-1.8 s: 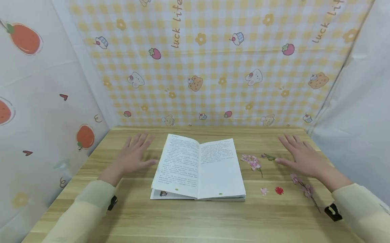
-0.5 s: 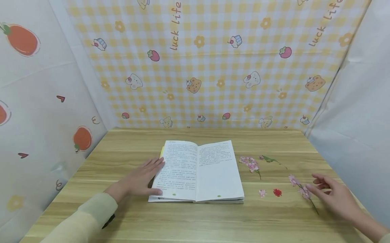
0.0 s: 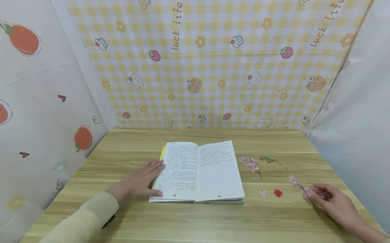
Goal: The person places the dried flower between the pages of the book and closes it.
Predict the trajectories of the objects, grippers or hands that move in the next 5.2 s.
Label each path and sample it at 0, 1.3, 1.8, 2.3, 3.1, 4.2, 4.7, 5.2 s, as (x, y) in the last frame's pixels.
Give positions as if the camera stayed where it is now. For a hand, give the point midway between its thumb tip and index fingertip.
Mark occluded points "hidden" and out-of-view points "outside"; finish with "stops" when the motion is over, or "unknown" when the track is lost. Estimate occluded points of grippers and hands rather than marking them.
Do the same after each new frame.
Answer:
pink dried flower sprig with long stem: (304, 191) (303, 187) (306, 186) (308, 183) (273, 161) (215, 162) (204, 166) (203, 168)
right hand: (312, 191) (307, 191) (313, 190) (315, 185) (276, 163) (215, 162) (204, 168) (202, 169)

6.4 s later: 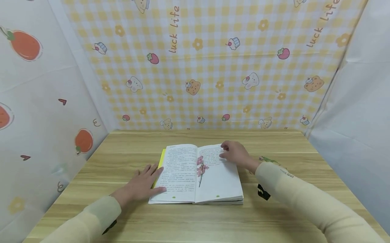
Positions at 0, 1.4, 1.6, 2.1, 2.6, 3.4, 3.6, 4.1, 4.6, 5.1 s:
right hand: (219, 152) (220, 151) (221, 151) (222, 154) (223, 152) (226, 140) (223, 140) (209, 153) (190, 176) (185, 186)

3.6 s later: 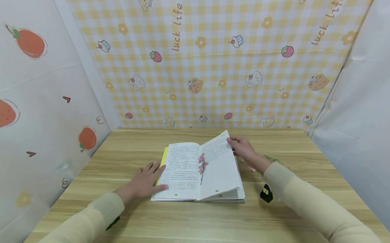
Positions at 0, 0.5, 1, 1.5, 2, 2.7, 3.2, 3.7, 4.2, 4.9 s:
left hand: (164, 177) (164, 176) (163, 176) (157, 171) (154, 162) (168, 165) stops
right hand: (226, 138) (211, 152) (192, 174) (187, 184) (185, 187) (183, 188) (183, 188) (195, 179) (229, 159) (273, 150)

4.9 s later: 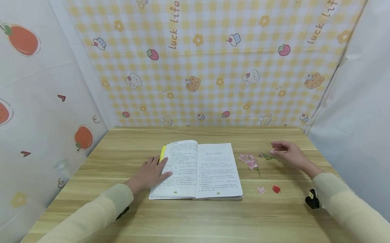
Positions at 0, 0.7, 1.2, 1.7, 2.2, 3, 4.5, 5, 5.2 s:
green leafy dried flower sprig: (268, 157) (269, 157) (269, 157) (269, 157) (270, 153) (257, 143) (207, 157) (203, 162) (201, 163)
right hand: (270, 148) (271, 157) (270, 158) (272, 157) (273, 153) (258, 147) (205, 163) (201, 168) (201, 168)

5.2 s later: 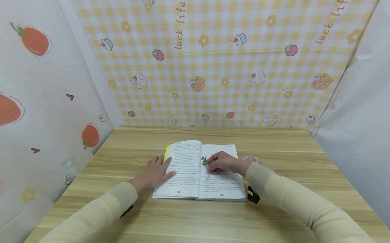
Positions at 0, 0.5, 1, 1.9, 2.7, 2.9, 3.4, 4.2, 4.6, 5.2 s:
right hand: (205, 168) (207, 168) (217, 152) (227, 146) (227, 150) (228, 151) (228, 143) (227, 139) (228, 137) (219, 146)

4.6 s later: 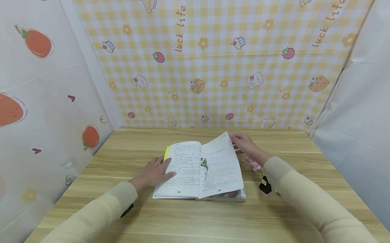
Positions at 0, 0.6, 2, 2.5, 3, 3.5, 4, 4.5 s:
right hand: (227, 137) (218, 147) (188, 180) (188, 181) (187, 184) (187, 184) (187, 184) (190, 177)

